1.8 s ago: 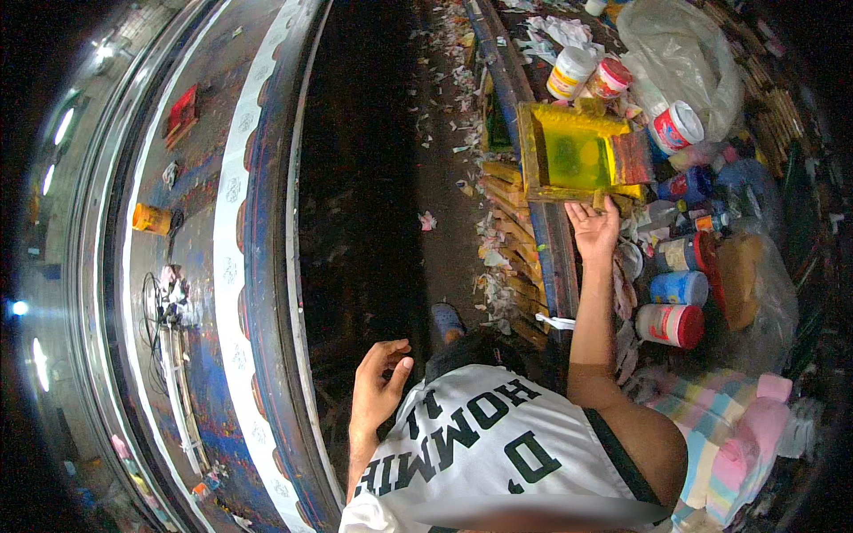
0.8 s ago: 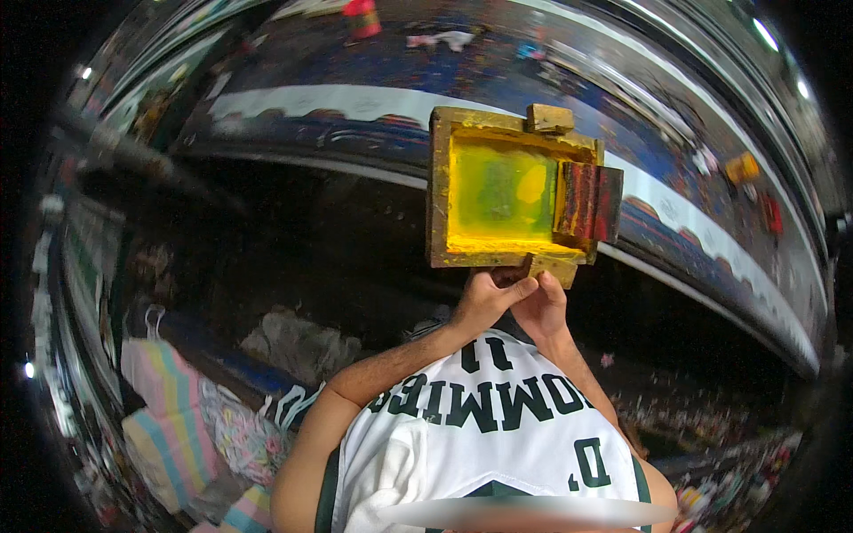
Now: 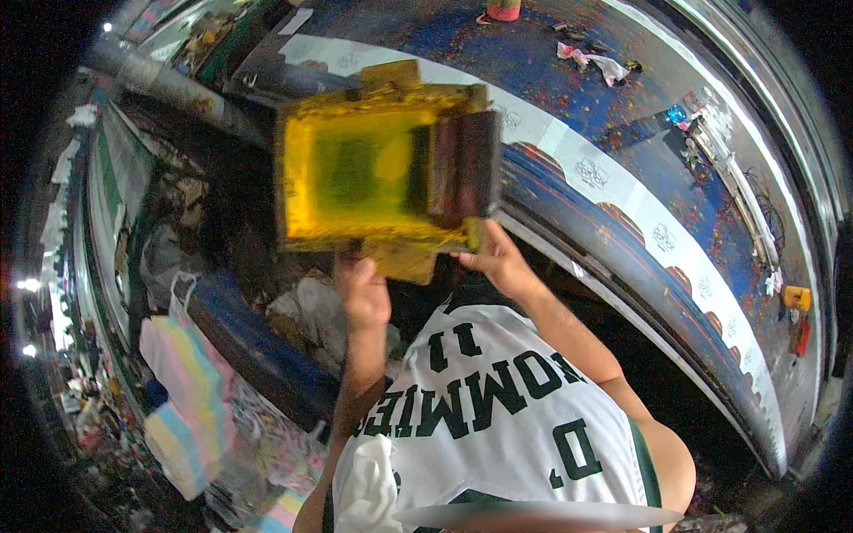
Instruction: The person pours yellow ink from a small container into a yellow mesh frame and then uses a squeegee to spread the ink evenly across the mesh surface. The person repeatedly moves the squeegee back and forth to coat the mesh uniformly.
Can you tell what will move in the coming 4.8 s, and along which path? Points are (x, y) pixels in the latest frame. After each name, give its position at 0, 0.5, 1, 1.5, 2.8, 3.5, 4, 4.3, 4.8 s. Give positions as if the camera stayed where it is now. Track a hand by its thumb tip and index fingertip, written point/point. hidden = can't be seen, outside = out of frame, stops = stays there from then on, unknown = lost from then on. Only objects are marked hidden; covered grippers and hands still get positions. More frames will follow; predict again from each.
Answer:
yellow wooden mesh screen frame: (380, 171) (355, 127) (352, 70) (413, 80) (428, 84) (430, 81) (443, 65) stops
red and dark brown squeegee: (462, 165) (390, 198) (340, 135) (395, 123) (408, 129) (408, 128) (407, 113) hidden hidden
small white scrap: hidden hidden (446, 115) hidden (468, 143) (470, 152) (504, 224) hidden hidden
left hand: (365, 263)/(351, 230) (283, 196)/(300, 180) (309, 111)/(308, 99) (383, 91)/(387, 74) (400, 97)/(405, 85) (400, 95)/(406, 81) (407, 58)/(404, 45) (478, 66)/(478, 56) (625, 239)/(627, 234)
right hand: (460, 254)/(458, 211) (438, 113)/(421, 108) (394, 99)/(408, 87) (457, 112)/(472, 109) (483, 156)/(494, 148) (476, 165)/(480, 160) (509, 233)/(514, 227) (540, 299)/(548, 295) (562, 359)/(570, 360)

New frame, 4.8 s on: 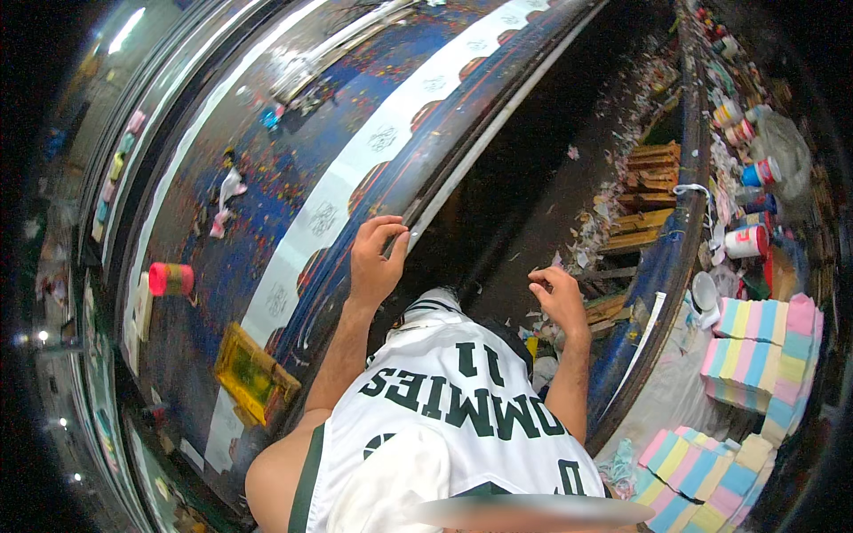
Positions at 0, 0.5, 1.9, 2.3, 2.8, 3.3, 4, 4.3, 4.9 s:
yellow ink jar: outside outside outside outside outside (602, 77) (623, 294) (620, 362) (502, 469)
left hand: (406, 235)/(401, 233) (495, 138)/(490, 140) outside outside outside (607, 83)/(589, 87) (620, 269)/(611, 311) (616, 328)/(607, 367) (506, 435)/(493, 464)
right hand: (531, 285)/(532, 276) (576, 182)/(578, 188) (606, 51)/(601, 48) (596, 34)/(592, 34) (598, 34)/(594, 33) (597, 61)/(592, 65) (608, 216)/(602, 225) (591, 279)/(584, 285) (424, 393)/(419, 394)

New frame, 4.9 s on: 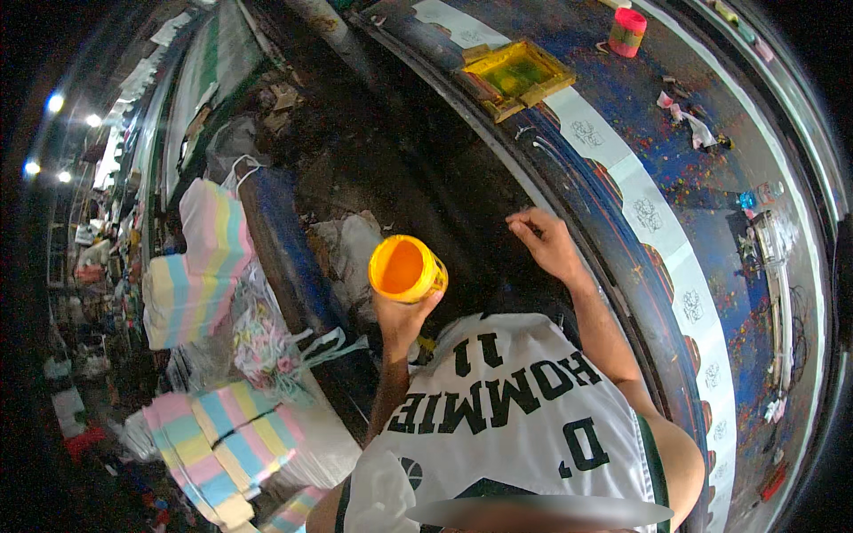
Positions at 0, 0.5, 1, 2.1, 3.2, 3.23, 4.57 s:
red and dark brown squeegee: hidden (481, 79) (489, 75) (530, 84) (540, 70) stops
yellow ink jar: (407, 270) (427, 123) (419, 41) (434, 23) (486, 28) (486, 28) (499, 31)
left hand: (437, 288)/(411, 263) (445, 174)/(426, 141) (426, 97)/(424, 61) (440, 75)/(443, 38) (458, 49)/(487, 26) (458, 48)/(488, 27) (468, 43)/(503, 30)
right hand: (513, 226)/(510, 220) (533, 179)/(533, 175) (481, 110)/(490, 88) (529, 104)/(545, 100) (532, 85)/(551, 86) stops

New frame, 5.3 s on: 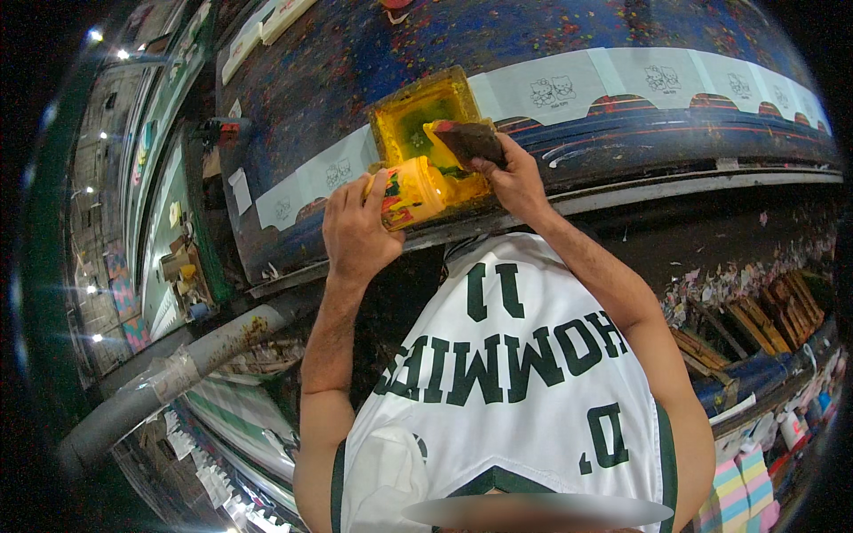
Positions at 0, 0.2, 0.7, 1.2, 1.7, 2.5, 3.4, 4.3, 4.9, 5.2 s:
red and dark brown squeegee: (468, 144) (468, 145) (468, 150) (466, 152) (464, 152) (464, 153) (465, 148) (458, 166) (466, 191) (462, 189)
yellow ink jar: (408, 195) (411, 194) (395, 208) (394, 215) (390, 216) (364, 209) (334, 208) (280, 186) (296, 74) (309, 79)
left hand: (389, 228)/(383, 174) (390, 226)/(385, 173) (381, 233)/(369, 184) (381, 236)/(365, 190) (388, 236)/(369, 189) (386, 232)/(358, 184) (385, 227)/(344, 166) (355, 198)/(324, 159) (336, 56)/(310, 53) (347, 56)/(322, 57)
right hand: (471, 162)/(476, 141) (472, 162)/(476, 140) (473, 167)/(476, 145) (471, 171)/(474, 149) (469, 167)/(472, 146) (471, 170)/(477, 144) (474, 163)/(469, 137) (475, 180)/(461, 156) (492, 197)/(473, 181) (486, 198)/(466, 180)

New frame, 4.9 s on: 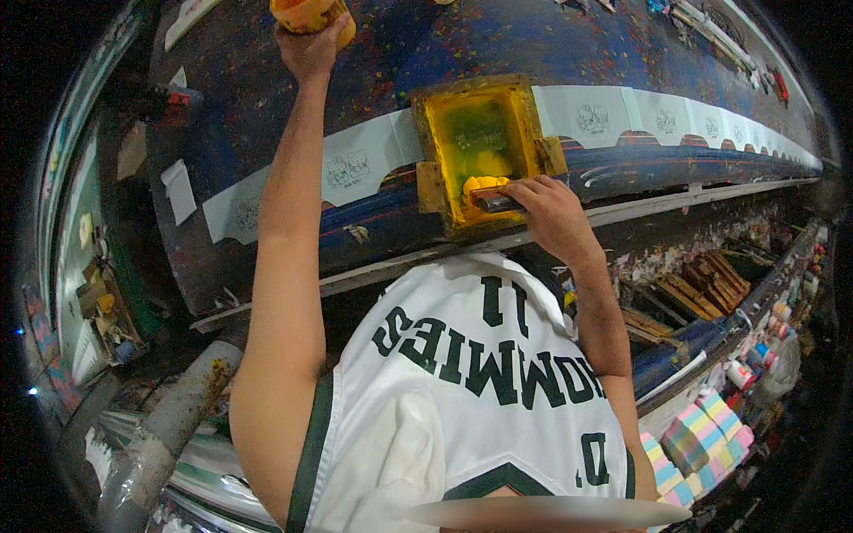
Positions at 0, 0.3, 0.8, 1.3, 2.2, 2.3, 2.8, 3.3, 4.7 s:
yellow wooden mesh screen frame: (482, 152) (482, 152) (482, 152) (482, 152) (481, 155) (481, 156) (471, 159) (459, 164) (254, 247)
red and dark brown squeegee: (497, 199) (492, 196) (489, 191) (496, 194) (478, 133) (478, 158) (482, 181) (478, 187) (288, 260)
yellow ink jar: (312, 16) (321, 28) stops
left hand: (341, 13)/(302, 5) (346, 18)/(313, 13) (386, 165)/(392, 174) (395, 211)/(392, 210) (442, 171)/(432, 157) (444, 171)/(432, 158) (427, 175)/(415, 160) (416, 185)/(405, 170) (257, 254)/(248, 244)
right hand: (527, 207)/(508, 189) (520, 208)/(499, 187) (514, 199)/(494, 179) (520, 199)/(499, 180) (501, 143)/(481, 123) (502, 166)/(483, 147) (507, 185)/(503, 164) (499, 200)/(497, 174) (311, 273)/(297, 253)

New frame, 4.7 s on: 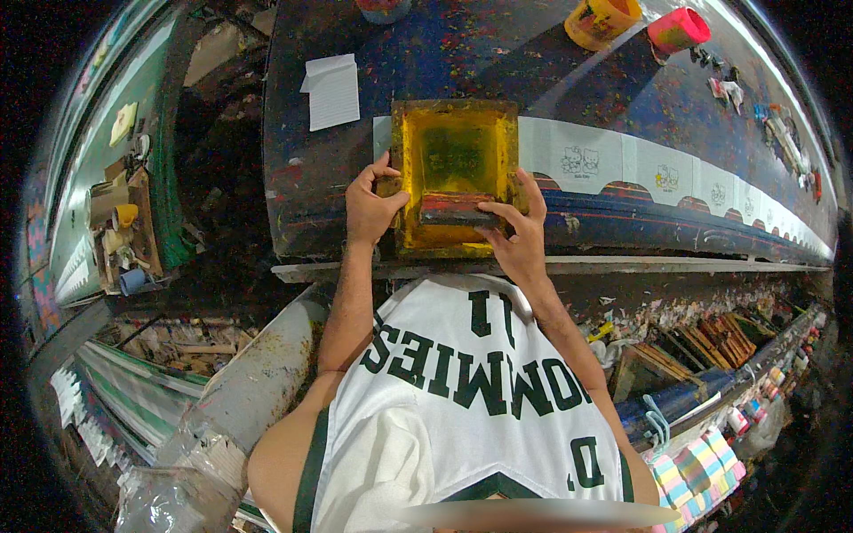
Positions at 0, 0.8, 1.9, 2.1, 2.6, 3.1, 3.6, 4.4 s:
yellow wooden mesh screen frame: (454, 177) (453, 176) (501, 155) (559, 159) (563, 159) (563, 166) (568, 167) (628, 158)
red and dark brown squeegee: (457, 209) (451, 170) (495, 197) (555, 198) (552, 191) (560, 203) (567, 164) (617, 189)
left hand: (405, 190)/(396, 175) (405, 188)/(394, 174) (442, 176)/(436, 156) (510, 176)/(505, 155) (502, 171)/(498, 155) (510, 178)/(505, 160) (519, 176)/(513, 159) (570, 173)/(569, 156)
right hand: (477, 232)/(480, 204) (475, 183)/(457, 162) (513, 215)/(500, 186) (569, 217)/(562, 190) (562, 207)/(558, 185) (577, 220)/(566, 196) (584, 182)/(572, 158) (625, 209)/(623, 184)

